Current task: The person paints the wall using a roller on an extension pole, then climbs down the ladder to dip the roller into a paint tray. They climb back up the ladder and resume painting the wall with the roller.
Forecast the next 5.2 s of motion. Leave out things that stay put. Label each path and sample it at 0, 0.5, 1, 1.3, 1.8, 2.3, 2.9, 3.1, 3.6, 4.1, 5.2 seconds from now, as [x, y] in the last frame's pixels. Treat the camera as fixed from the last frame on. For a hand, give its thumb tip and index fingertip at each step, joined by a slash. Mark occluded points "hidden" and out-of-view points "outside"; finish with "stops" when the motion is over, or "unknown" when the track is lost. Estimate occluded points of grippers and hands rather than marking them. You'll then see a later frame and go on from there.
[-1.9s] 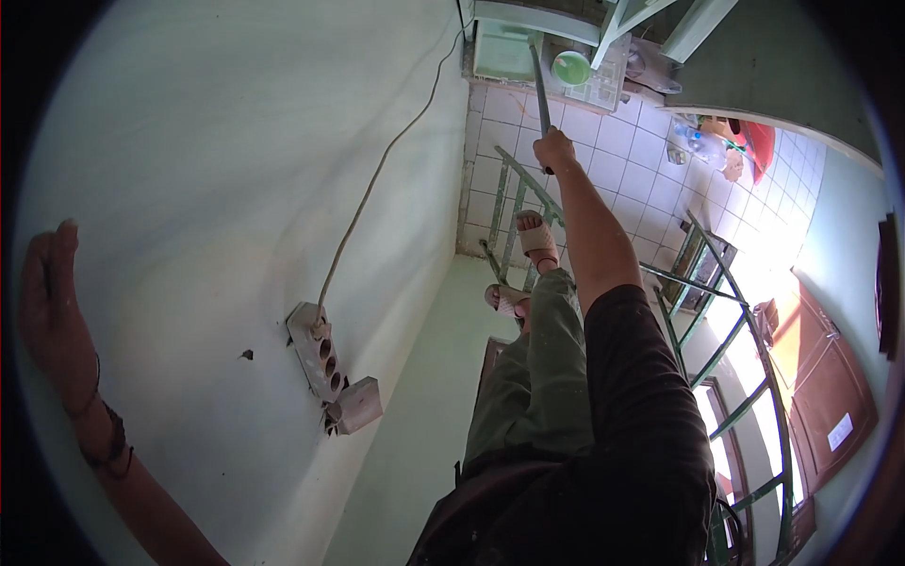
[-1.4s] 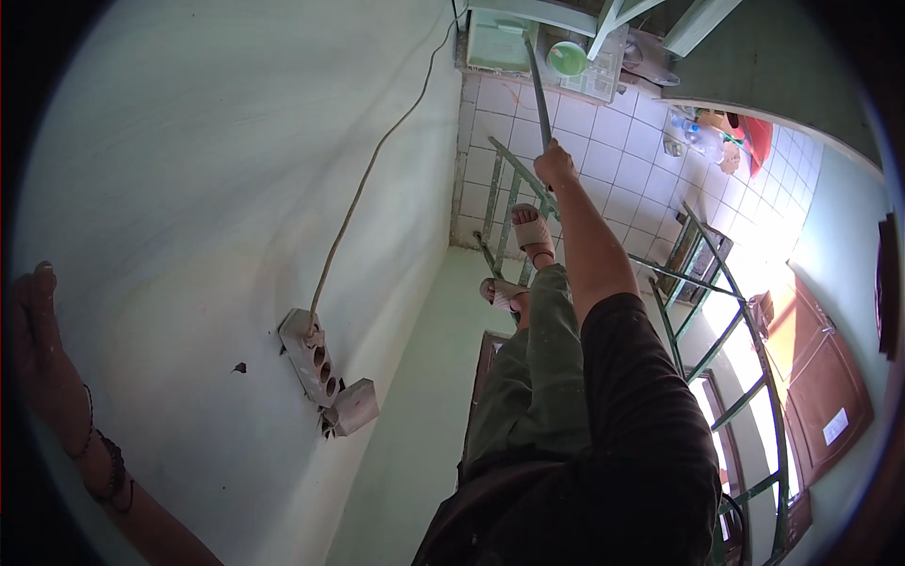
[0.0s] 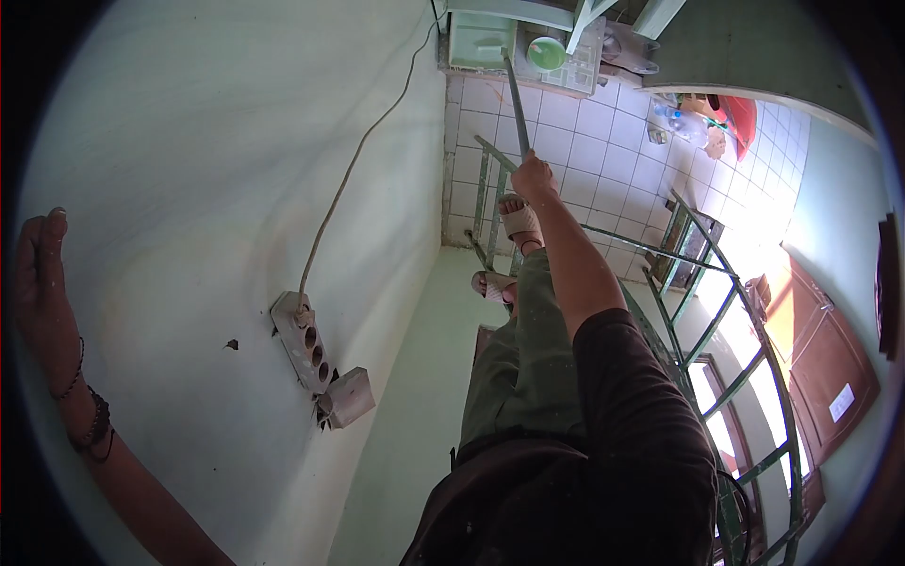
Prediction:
paint roller on gray extension pole: [518, 105] [519, 108] [516, 114] [517, 109] [519, 116] [521, 112] [518, 111] [521, 101] [528, 104] [544, 170] hidden
left hand: [51, 233]/[63, 220] [52, 231]/[62, 221] [47, 232]/[56, 216] [45, 232]/[54, 217] [46, 230]/[57, 214] [45, 231]/[57, 218] [48, 234]/[57, 218] [47, 235]/[58, 216] [52, 224]/[60, 217] [53, 214]/[48, 247] outside
right hand: [521, 171]/[529, 156] [523, 177]/[536, 160] [520, 184]/[529, 161] [523, 175]/[534, 152] [526, 184]/[536, 161] [528, 177]/[537, 155] [525, 173]/[537, 150] [528, 165]/[538, 142] [533, 180]/[537, 180] [591, 268]/[591, 275] outside

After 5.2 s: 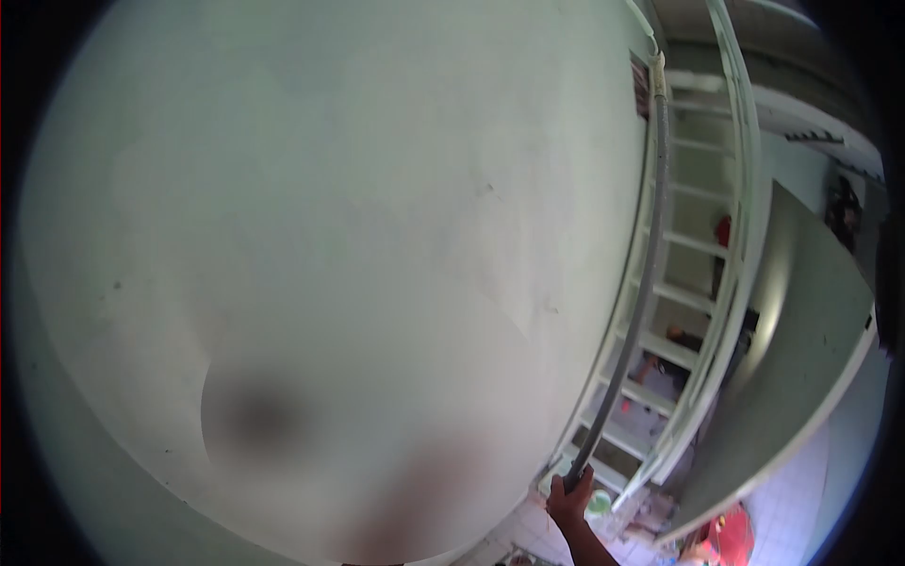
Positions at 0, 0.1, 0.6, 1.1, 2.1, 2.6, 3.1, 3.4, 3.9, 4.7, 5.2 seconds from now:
paint roller on gray extension pole: [653, 248] [643, 209] [481, 125] [364, 206] [150, 1] outside hidden hidden hidden [85, 93] [103, 162]
left hand: [478, 460]/[469, 454] [461, 456]/[451, 452] [355, 450]/[347, 447] [365, 432]/[363, 424] [191, 316]/[194, 281] [239, 310]/[191, 263] [174, 110]/[107, 90] unknown
right hand: [558, 476]/[580, 462] [550, 468]/[574, 452] [441, 441]/[456, 407] [428, 446]/[442, 409] [296, 474]/[274, 431] [329, 453]/[312, 414] [189, 318]/[199, 231] [124, 194]/[150, 141] [201, 326]/[208, 254] [212, 382]/[211, 312] [298, 491]/[295, 440]

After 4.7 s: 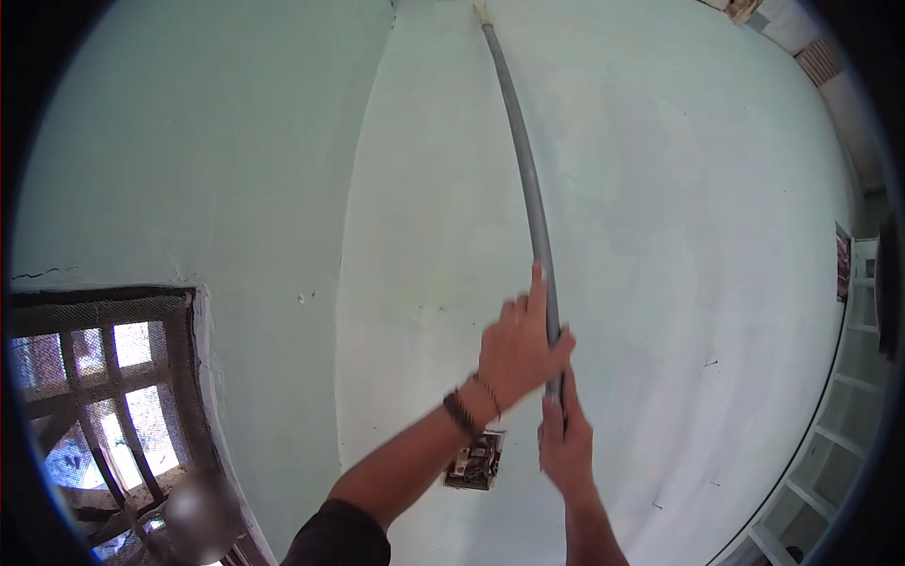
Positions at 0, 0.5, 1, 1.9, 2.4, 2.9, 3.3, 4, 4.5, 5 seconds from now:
paint roller on gray extension pole: [532, 195] [520, 243] [522, 265] [567, 116] [597, 121] [605, 179] [597, 195] [587, 226] [569, 252] [569, 256]
left hand: [563, 332]/[532, 267] [547, 439]/[525, 382] [541, 485]/[516, 438] [597, 201]/[568, 151] [640, 213]/[620, 169] [650, 316]/[636, 279] [634, 335]/[626, 299] [615, 383]/[616, 347] [592, 433]/[594, 397] [587, 451]/[591, 417]
right hand: [551, 404]/[566, 369] [527, 496]/[547, 466] [516, 530]/[538, 504] [599, 256]/[599, 241] [643, 268]/[642, 251] [639, 373]/[644, 348] [624, 399]/[633, 372] [597, 443]/[607, 422] [569, 483]/[582, 462] [568, 495]/[576, 475]

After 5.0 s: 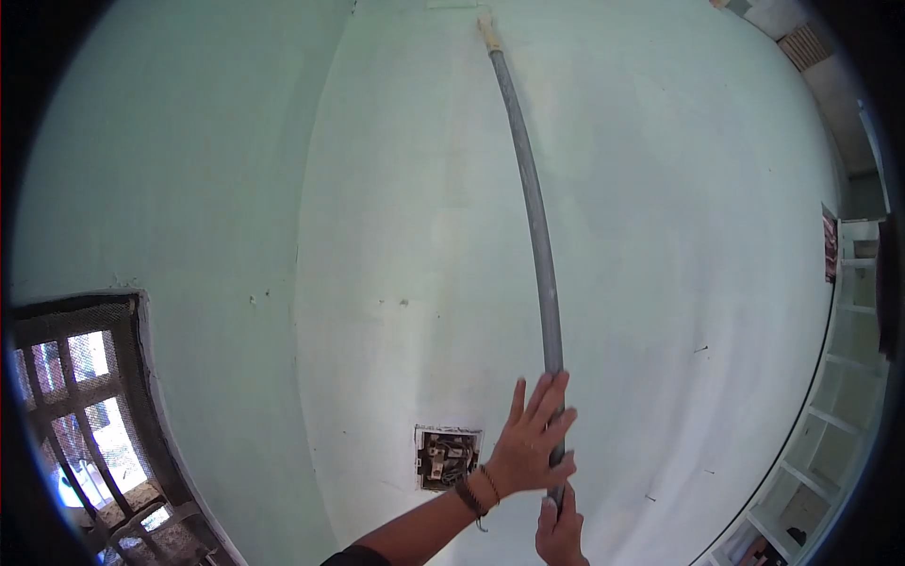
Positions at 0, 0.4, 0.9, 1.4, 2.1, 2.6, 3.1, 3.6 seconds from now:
paint roller on gray extension pole: [539, 238] [538, 270] [545, 276] [540, 322] [545, 332] [551, 292] [557, 331] [560, 349]
left hand: [569, 455]/[571, 418] [561, 490]/[562, 457] [568, 446]/[567, 413] [560, 443]/[550, 438] [554, 459]/[550, 454] [568, 381]/[572, 363] [559, 439]/[558, 424] [568, 442]/[568, 428]
right hand: [550, 503]/[559, 480] [537, 525]/[546, 512] [542, 524]/[551, 511] outside outside [520, 536]/[532, 555] [515, 565]/outside outside

